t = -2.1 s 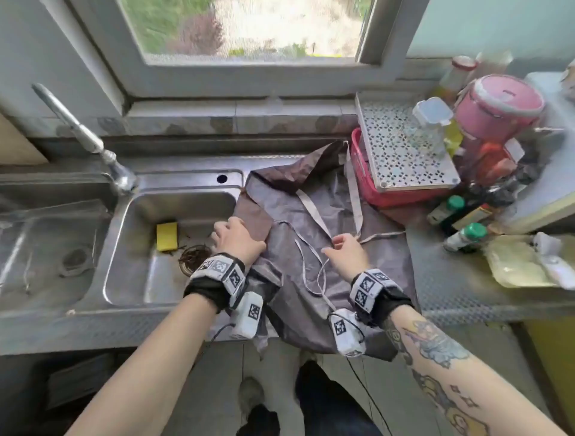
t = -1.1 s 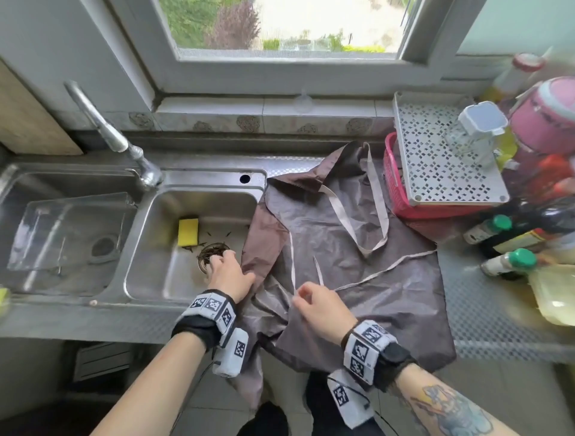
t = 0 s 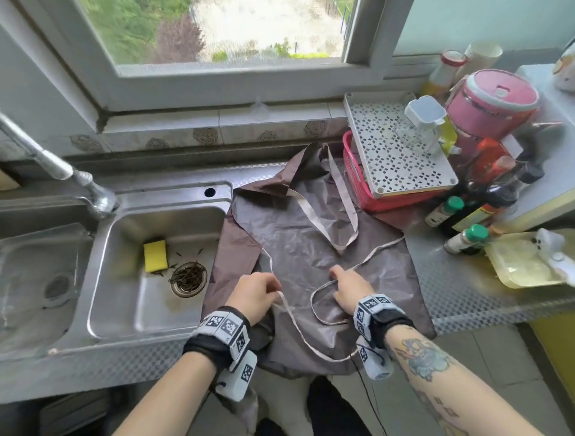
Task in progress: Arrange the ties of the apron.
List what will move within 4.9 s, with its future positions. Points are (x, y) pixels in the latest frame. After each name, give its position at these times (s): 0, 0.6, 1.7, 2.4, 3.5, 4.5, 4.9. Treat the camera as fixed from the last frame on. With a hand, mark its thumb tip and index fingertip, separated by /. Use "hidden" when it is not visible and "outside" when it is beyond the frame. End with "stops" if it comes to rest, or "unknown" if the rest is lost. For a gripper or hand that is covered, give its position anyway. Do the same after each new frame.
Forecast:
brown apron with beige straps: (305, 274) (314, 248) (318, 243) (317, 251) (318, 260) (313, 263) (313, 264)
left hand: (277, 293)/(282, 291) (320, 270)/(315, 261) (326, 266)/(324, 272) (321, 254)/(317, 270) (271, 241)/(267, 252) (275, 262)/(266, 254) (273, 261)/(262, 260)
right hand: (337, 291)/(332, 280) (314, 272)/(309, 273) (332, 255)/(335, 257) (335, 274)/(333, 271) (405, 247)/(395, 242) (348, 252)/(354, 255) (343, 251)/(349, 256)

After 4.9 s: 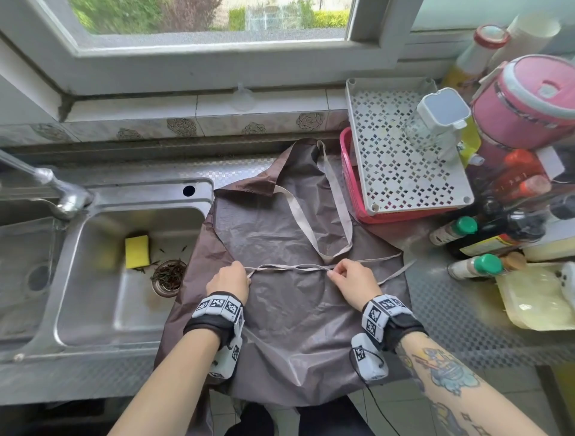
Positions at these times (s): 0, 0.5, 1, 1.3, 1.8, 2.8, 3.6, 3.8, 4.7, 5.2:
brown apron with beige straps: (292, 283) (293, 284) (291, 283) (293, 283) (299, 282) (302, 287) (307, 291) (304, 285) (305, 291) (302, 296)
left hand: (248, 277)/(237, 274) (270, 261)/(265, 268) (247, 286)/(238, 277) (260, 282)/(256, 288) (243, 233)/(244, 243) (284, 280)/(276, 278) (301, 275)/(295, 283) (301, 261)/(297, 265) (311, 254)/(317, 244) (310, 262)/(306, 263)
right hand: (328, 271)/(334, 278) (328, 250)/(328, 264) (324, 265)/(328, 272) (332, 262)/(330, 271) (361, 247)/(360, 257) (320, 281)/(331, 276) (330, 281)/(331, 289) (332, 268)/(344, 285) (320, 250)/(313, 248) (314, 259)/(312, 256)

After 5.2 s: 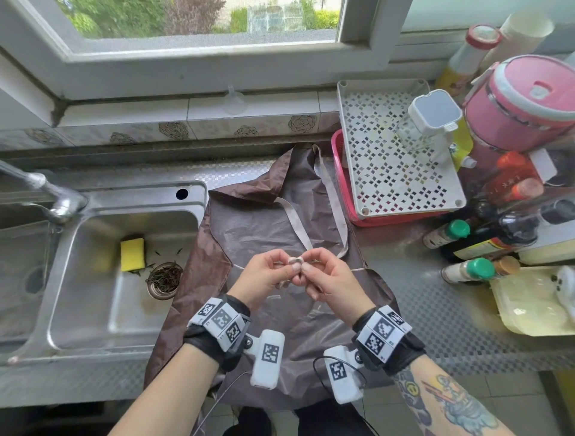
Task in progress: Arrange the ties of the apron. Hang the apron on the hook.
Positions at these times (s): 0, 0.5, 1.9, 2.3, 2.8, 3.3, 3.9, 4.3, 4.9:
brown apron with beige straps: (289, 301) (298, 305) (293, 293) (294, 290) (283, 298) (280, 351) outside hidden hidden
left hand: (298, 267)/(294, 268) (301, 274)/(294, 272) (282, 270)/(276, 270) (268, 264)/(270, 261) (273, 242)/(262, 204) (238, 228)/(249, 223) outside unknown
right hand: (302, 264)/(300, 261) (305, 264)/(307, 269) (315, 278)/(326, 293) (309, 247)/(319, 242) (272, 245)/(274, 243) (314, 297)/(313, 291) unknown

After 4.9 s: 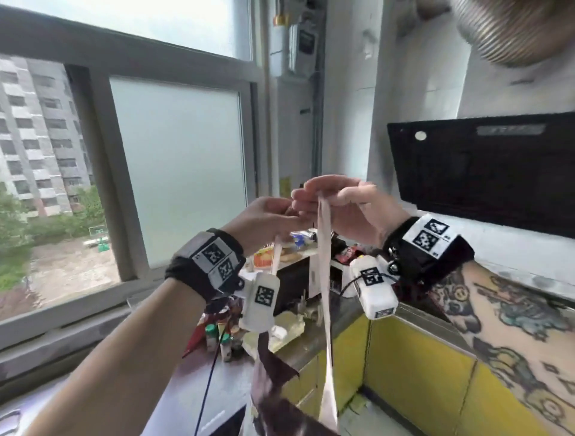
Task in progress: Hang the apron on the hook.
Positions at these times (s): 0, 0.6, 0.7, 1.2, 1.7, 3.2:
brown apron with beige straps: (283, 414) (428, 386) (445, 372) (523, 340) outside hidden
left hand: (319, 230)/(315, 227) (433, 226)/(423, 221) (449, 232)/(439, 226) outside outside unknown
right hand: (333, 201)/(310, 192) (467, 242)/(472, 248) (492, 251)/(508, 254) outside unknown

